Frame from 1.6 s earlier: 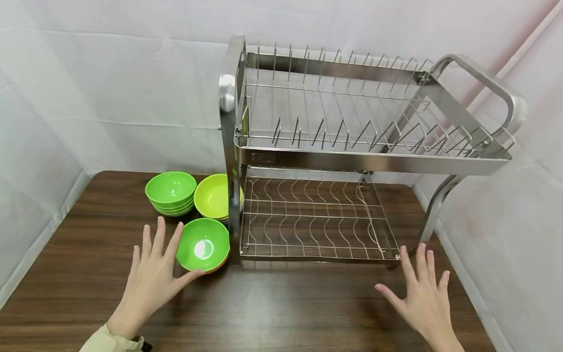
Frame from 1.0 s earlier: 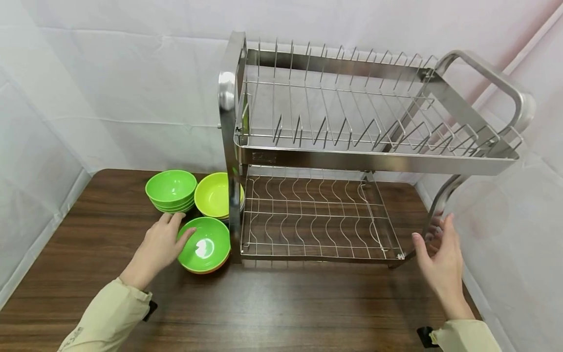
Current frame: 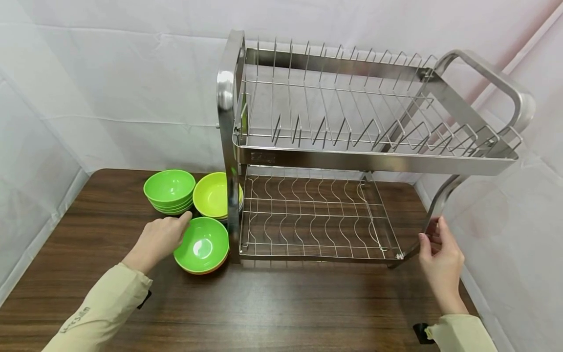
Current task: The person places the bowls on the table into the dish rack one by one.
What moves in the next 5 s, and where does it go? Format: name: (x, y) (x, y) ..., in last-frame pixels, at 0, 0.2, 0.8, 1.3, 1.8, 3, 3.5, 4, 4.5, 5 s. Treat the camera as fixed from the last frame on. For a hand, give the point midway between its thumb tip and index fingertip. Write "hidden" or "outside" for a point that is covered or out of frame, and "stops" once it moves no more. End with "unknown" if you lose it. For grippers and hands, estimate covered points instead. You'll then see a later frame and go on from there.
green plastic bowl: (201, 244) (200, 244) (193, 245) (190, 267) (221, 290) (266, 289) (274, 288) (278, 288) (278, 283) (286, 244)
left hand: (196, 223) (196, 222) (185, 224) (178, 244) (206, 267) (246, 267) (255, 266) (258, 266) (260, 259) (235, 217)
right hand: (433, 223) (433, 224) (433, 223) (433, 223) (433, 224) (345, 270) (303, 311) (301, 314) (301, 310) (312, 268)

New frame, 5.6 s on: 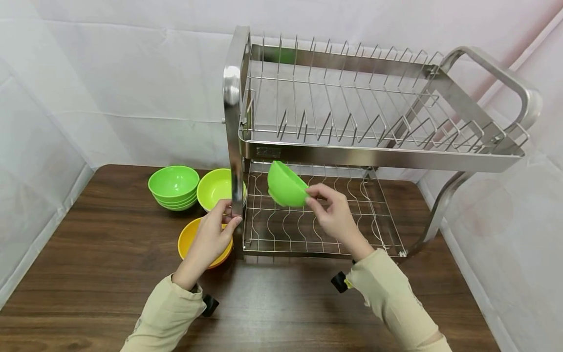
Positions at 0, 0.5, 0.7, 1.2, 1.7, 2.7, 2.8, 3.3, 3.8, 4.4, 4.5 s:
green plastic bowl: (287, 186) (285, 170) (280, 170) (272, 173) (267, 175) (261, 176) stops
right hand: (311, 197) (305, 171) (300, 170) (292, 172) (285, 177) (274, 181) (274, 182) (275, 183) (280, 179) (317, 204) (330, 210)

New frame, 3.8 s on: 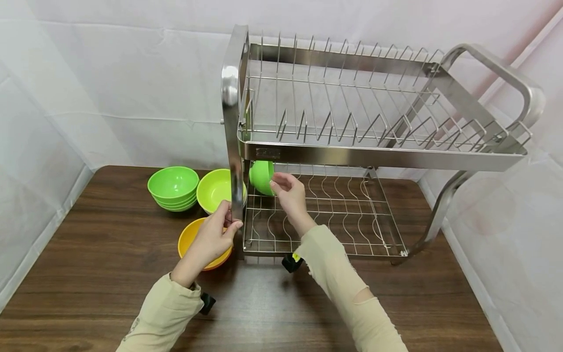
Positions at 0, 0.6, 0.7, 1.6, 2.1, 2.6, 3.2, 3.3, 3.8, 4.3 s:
left hand: (247, 218) (247, 219) (246, 219) (246, 220) (246, 221) (246, 220) (241, 211) (234, 210) (205, 213) (197, 224)
right hand: (280, 179) (318, 204) (330, 210) (457, 220) (443, 217) (437, 217) stops

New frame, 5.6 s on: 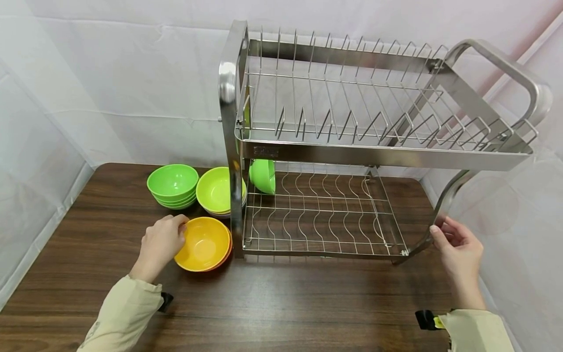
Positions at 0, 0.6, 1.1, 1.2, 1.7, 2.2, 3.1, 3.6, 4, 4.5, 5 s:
yellow plastic bowl: (202, 244) (195, 263) (210, 287) (214, 289) (244, 296) (268, 296) (286, 285) (288, 286) (291, 285) (292, 281) (297, 257)
left hand: (198, 223) (190, 237) (206, 255) (211, 257) (239, 262) (261, 262) (279, 253) (283, 252) (284, 252) (286, 248) (270, 238)
right hand: (437, 220) (437, 221) (436, 221) (437, 221) (437, 222) (440, 222) (316, 295) (309, 311) (310, 311) (313, 307) (317, 283)

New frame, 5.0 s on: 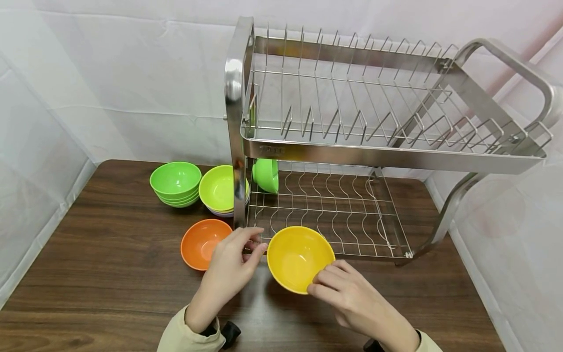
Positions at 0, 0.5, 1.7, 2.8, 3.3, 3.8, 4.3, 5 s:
yellow plastic bowl: (301, 259) (311, 217) (296, 174) (287, 176) (283, 176) stops
left hand: (273, 238) (246, 221) stops
right hand: (321, 285) (327, 241) (314, 173) (300, 176) (295, 179) (292, 182) (292, 181) (327, 186)

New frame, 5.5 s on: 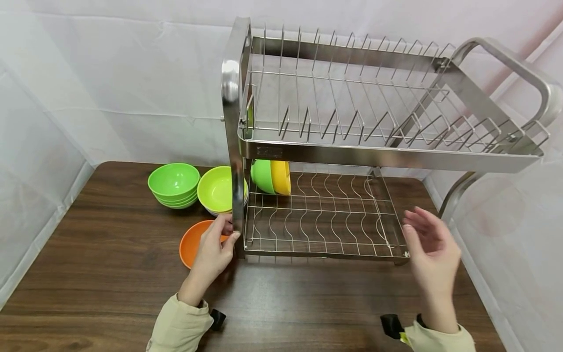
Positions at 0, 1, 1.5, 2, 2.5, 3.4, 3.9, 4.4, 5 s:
orange plastic bowl: (201, 243) (201, 243) (201, 243) (201, 243) (208, 245) (202, 248) (202, 267) (236, 286) (272, 288)
left hand: (246, 226) (247, 226) (246, 226) (206, 222) (192, 233) (189, 235) (191, 246) (226, 258) (262, 259)
right hand: (411, 215) (447, 216) (444, 217) (445, 217) (444, 218) (444, 218) (445, 219) (445, 219) (436, 221)

